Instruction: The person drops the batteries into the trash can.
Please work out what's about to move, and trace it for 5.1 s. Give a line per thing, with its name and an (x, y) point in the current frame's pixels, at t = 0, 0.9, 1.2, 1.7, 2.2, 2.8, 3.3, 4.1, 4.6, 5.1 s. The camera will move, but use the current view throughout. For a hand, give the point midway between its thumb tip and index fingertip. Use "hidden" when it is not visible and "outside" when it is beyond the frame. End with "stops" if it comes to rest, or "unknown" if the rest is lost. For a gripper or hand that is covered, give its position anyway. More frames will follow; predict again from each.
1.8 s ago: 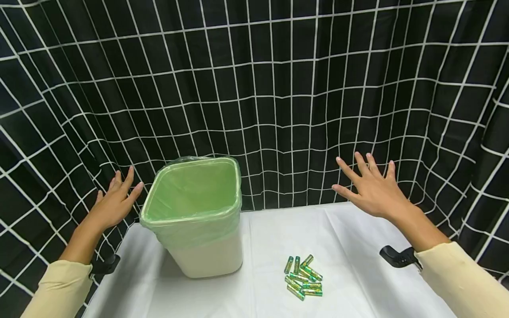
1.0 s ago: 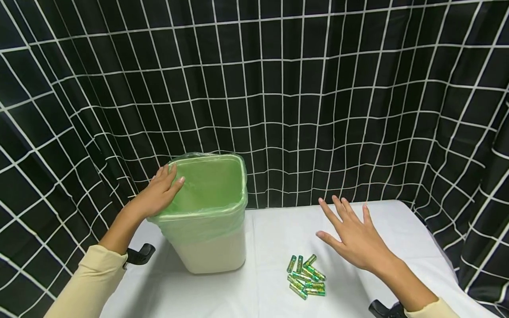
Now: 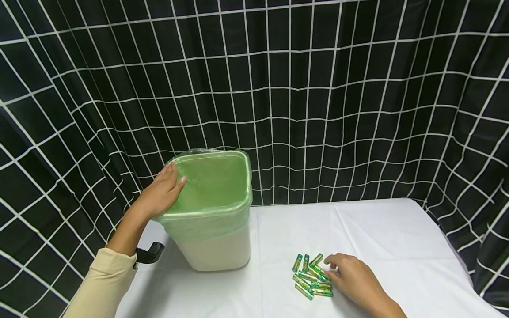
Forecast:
green and gold battery: (321, 272) (320, 271) (320, 271) (322, 269) (318, 255) (304, 235) (293, 214) (270, 181) (249, 167) (229, 169)
right hand: (329, 259) (328, 264) (329, 266) (330, 260) (327, 248) (315, 227) (304, 208) (283, 177) (264, 165) (245, 164)

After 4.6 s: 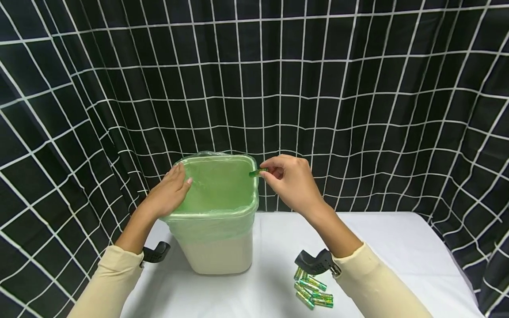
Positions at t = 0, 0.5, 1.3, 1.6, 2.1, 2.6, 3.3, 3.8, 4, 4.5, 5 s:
green and gold battery: (258, 171) (238, 172) hidden hidden hidden hidden hidden hidden hidden hidden hidden
right hand: (272, 170) (253, 169) (243, 173) (248, 175) (268, 189) (285, 213) (310, 241) (320, 247) (323, 254) (325, 260) (326, 261)

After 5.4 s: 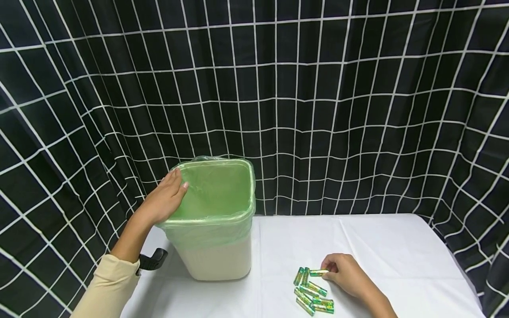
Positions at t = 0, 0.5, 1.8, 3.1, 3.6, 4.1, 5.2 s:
green and gold battery: (319, 272) (317, 263) (291, 218) (229, 191) (218, 191) hidden hidden
right hand: (327, 264) (325, 256) (303, 213) (246, 188) (236, 188) (242, 189) (288, 233)

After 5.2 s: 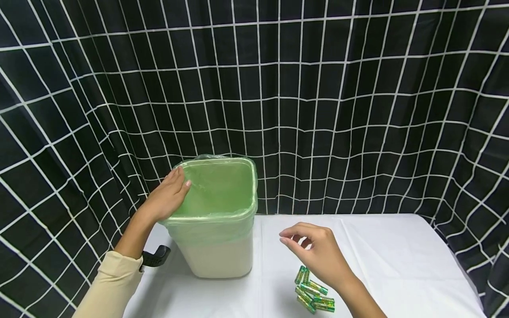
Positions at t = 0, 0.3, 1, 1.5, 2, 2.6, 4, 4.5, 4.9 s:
green and gold battery: (317, 288) (317, 288) (317, 288) (317, 288) (319, 287) (319, 286) (315, 269) (303, 248) (292, 231)
right hand: (289, 231) (301, 240) (309, 251) (319, 262) (325, 274) (328, 278) (323, 263) (309, 243) (300, 225)

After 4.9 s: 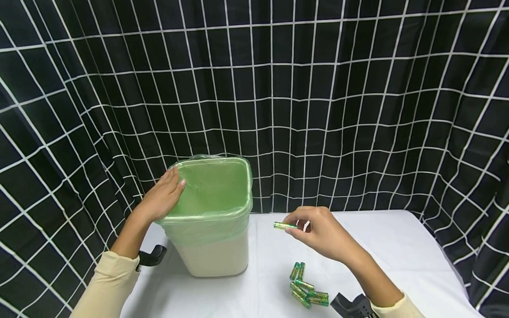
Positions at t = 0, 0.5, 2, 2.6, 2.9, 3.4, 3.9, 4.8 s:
green and gold battery: (285, 226) (277, 203) (221, 184) (220, 206) hidden hidden hidden hidden
right hand: (293, 222) (285, 200) (235, 183) (227, 185) (229, 178) (244, 180) (259, 186) (281, 223)

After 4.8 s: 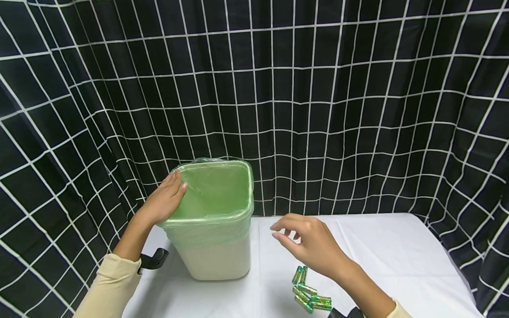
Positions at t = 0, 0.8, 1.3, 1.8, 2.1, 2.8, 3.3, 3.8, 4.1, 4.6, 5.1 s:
green and gold battery: (307, 289) (307, 289) (307, 289) (307, 289) (307, 289) (306, 289) (307, 289) (308, 288) (311, 284) (313, 280) (310, 275)
right hand: (283, 226) (298, 255) (311, 265) (316, 269) (316, 271) (314, 279) (315, 280) (319, 279) (321, 274) (322, 267) (315, 262)

